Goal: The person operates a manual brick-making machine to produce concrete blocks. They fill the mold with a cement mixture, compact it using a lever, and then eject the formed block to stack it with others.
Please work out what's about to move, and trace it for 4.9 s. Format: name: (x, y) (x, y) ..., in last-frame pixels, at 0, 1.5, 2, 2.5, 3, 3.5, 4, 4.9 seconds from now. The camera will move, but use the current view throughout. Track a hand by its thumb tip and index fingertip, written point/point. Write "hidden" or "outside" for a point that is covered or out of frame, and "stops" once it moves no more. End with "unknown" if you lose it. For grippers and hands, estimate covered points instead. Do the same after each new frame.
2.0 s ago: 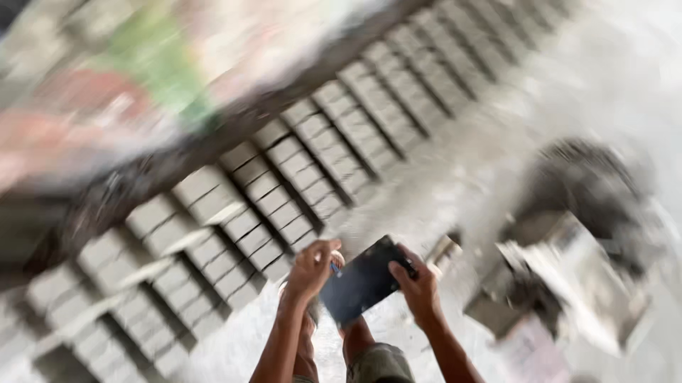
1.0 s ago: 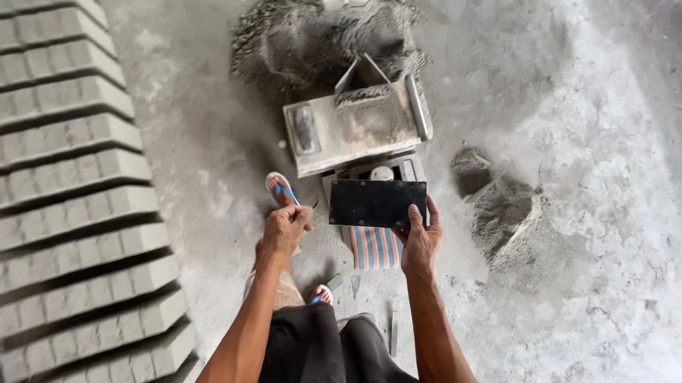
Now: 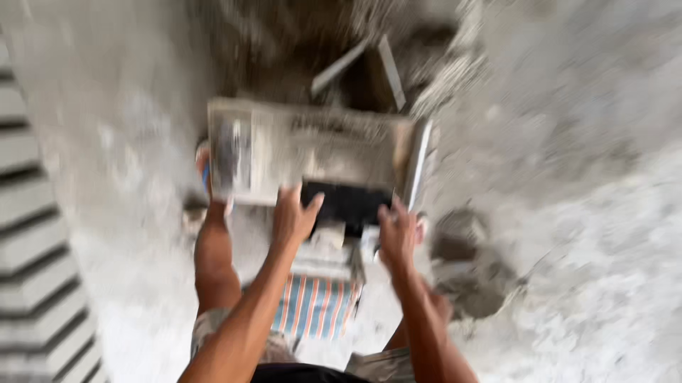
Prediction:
black rectangular base plate: (346, 204) (340, 182) (340, 182) (340, 182) (340, 182) (340, 182) hidden hidden
metal brick mold frame with handles: (336, 236) (336, 236) (333, 231) (329, 246) (346, 176) stops
pale flat scraper board: (341, 66) (341, 66) (341, 66) (341, 66) (341, 66) (345, 67) (352, 3) (307, 70)
gray flat scraper board: (388, 72) (388, 72) (388, 72) (388, 72) (388, 72) (388, 72) (443, 43) (369, 55)
left hand: (321, 205)/(301, 194) (288, 233)/(282, 227) (288, 214)/(286, 217) (261, 222)/(266, 227) (274, 162)/(276, 166) (334, 79)/(323, 70) (342, 9)/outside (305, 73)/(301, 79)
right hand: (382, 216)/(393, 203) (374, 237)/(380, 228) (379, 225)/(381, 224) (401, 243)/(390, 255) (419, 169)/(410, 174) (397, 91)/(402, 85) (450, 59)/(451, 59) (368, 65)/(369, 78)

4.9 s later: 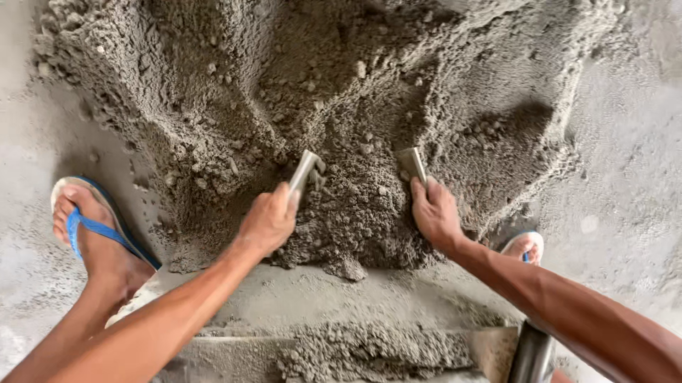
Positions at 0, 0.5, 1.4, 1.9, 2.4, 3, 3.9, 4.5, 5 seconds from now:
pale flat scraper board: (304, 179) (318, 193) outside outside outside outside outside outside outside
gray flat scraper board: (412, 172) (428, 185) outside outside outside (372, 370) outside outside outside
left hand: (301, 207)/(294, 211) (317, 232)/(312, 222) outside outside outside outside outside outside outside
right hand: (411, 190)/(412, 207) (425, 213)/(421, 207) outside outside outside outside outside outside outside

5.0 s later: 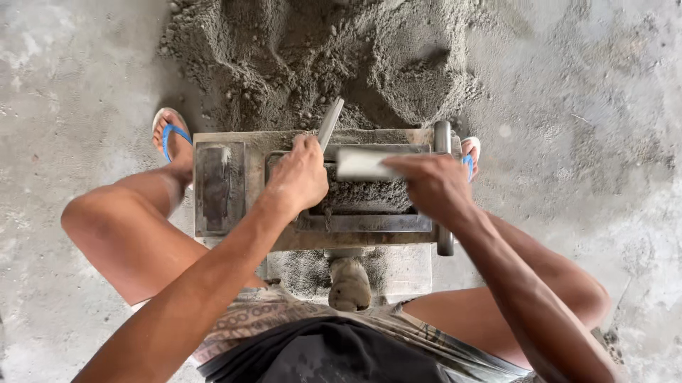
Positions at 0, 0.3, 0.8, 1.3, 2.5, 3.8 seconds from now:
metal brick mold frame with handles: (364, 189) (364, 189) (364, 189) (364, 189) (360, 181) (178, 281)
pale flat scraper board: (329, 128) (330, 155) (366, 170) (330, 41) (317, 104) hidden
gray flat scraper board: (370, 165) (397, 150) (362, 209) (386, 65) (376, 109) hidden
left hand: (319, 173)/(314, 155) (338, 203)/(324, 178) (337, 180)/(359, 170) (304, 58)/(310, 60) (269, 165)/(275, 176) (84, 353)/(59, 346)
right hand: (415, 168)/(387, 162) (423, 202)/(414, 172) (405, 210)/(402, 222) (418, 80)/(416, 78) (442, 168)/(440, 164) (33, 335)/(47, 321)

